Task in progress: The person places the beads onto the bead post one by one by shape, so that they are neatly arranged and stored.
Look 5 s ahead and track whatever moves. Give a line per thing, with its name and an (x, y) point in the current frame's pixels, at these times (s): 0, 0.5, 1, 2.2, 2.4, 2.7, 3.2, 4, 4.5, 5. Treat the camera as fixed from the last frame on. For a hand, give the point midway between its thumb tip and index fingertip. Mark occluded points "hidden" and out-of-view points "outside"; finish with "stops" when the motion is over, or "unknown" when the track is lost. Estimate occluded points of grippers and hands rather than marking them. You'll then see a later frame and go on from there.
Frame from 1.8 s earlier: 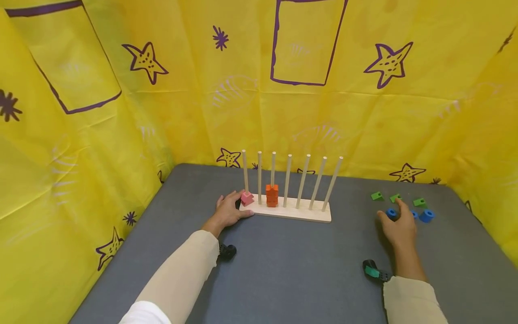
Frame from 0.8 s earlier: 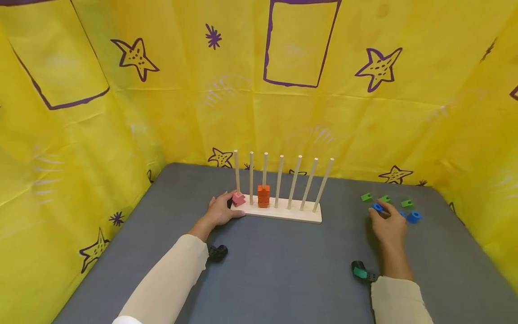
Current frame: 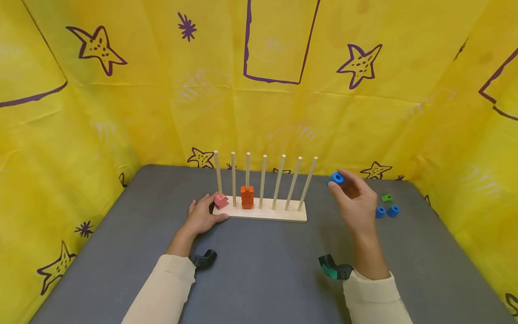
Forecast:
blue cylinder bead: (337, 179) (304, 152) (286, 147) (282, 168) (280, 174) (278, 183) (275, 195) (273, 206) stops
right hand: (333, 177) (300, 151) (281, 146) (278, 163) (277, 170) (275, 180) (272, 191) (282, 197) (334, 185) (377, 192)

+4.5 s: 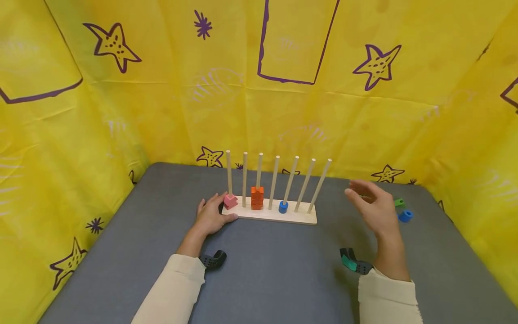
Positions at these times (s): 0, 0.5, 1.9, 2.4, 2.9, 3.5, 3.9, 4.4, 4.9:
blue cylinder bead: hidden hidden (383, 214) (387, 198) (380, 189) (375, 181) (348, 154) (305, 147) (301, 149)
right hand: (348, 187) (391, 196) (386, 211) (385, 196) (377, 187) (372, 178) (344, 152) (300, 146) (295, 148)

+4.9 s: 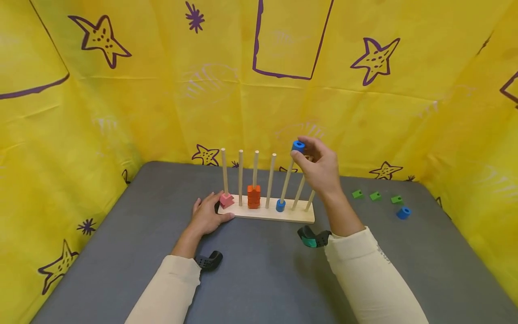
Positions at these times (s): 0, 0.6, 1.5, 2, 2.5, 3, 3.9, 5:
blue cylinder bead: (298, 147) (293, 156) (286, 180) (284, 191) (282, 198) stops
right hand: (292, 145) (290, 150) (286, 172) (282, 183) (281, 189) (286, 190) (348, 171) (424, 192)

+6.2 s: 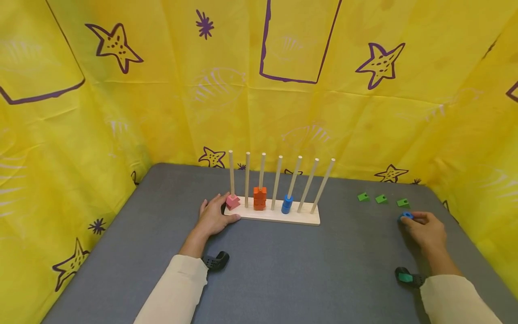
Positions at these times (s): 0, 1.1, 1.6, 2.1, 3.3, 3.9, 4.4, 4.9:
blue cylinder bead: (406, 217) (392, 173) (361, 161) (322, 145) (298, 160) (293, 178) (290, 188) (289, 193)
right hand: (408, 218) (391, 173) (359, 159) (320, 143) (295, 153) (292, 171) (289, 182) (288, 188)

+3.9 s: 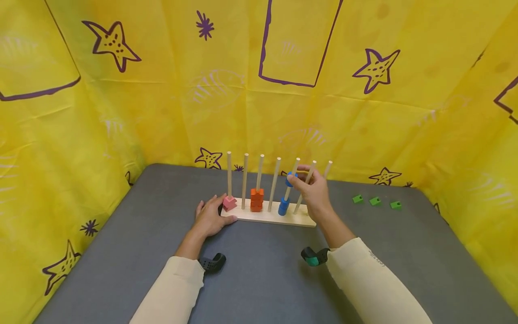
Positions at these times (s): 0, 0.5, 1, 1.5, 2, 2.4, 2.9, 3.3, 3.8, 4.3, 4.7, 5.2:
blue cylinder bead: (291, 180) (288, 189) (287, 195) stops
right hand: (290, 172) (287, 184) (285, 190) (293, 185) (316, 179) (342, 172) (370, 167) (371, 175) (362, 186) (358, 193) (357, 200) (358, 202)

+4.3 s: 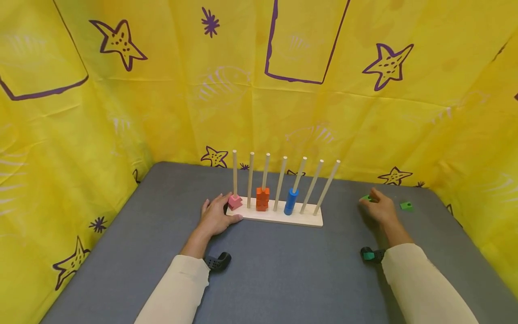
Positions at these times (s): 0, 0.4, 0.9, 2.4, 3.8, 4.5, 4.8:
green notched bead: (366, 198) (364, 202) (364, 204) (363, 162) (331, 170) (320, 193) (317, 202)
right hand: (367, 193) (365, 200) (366, 202) (362, 161) (330, 168) (320, 192) (317, 200)

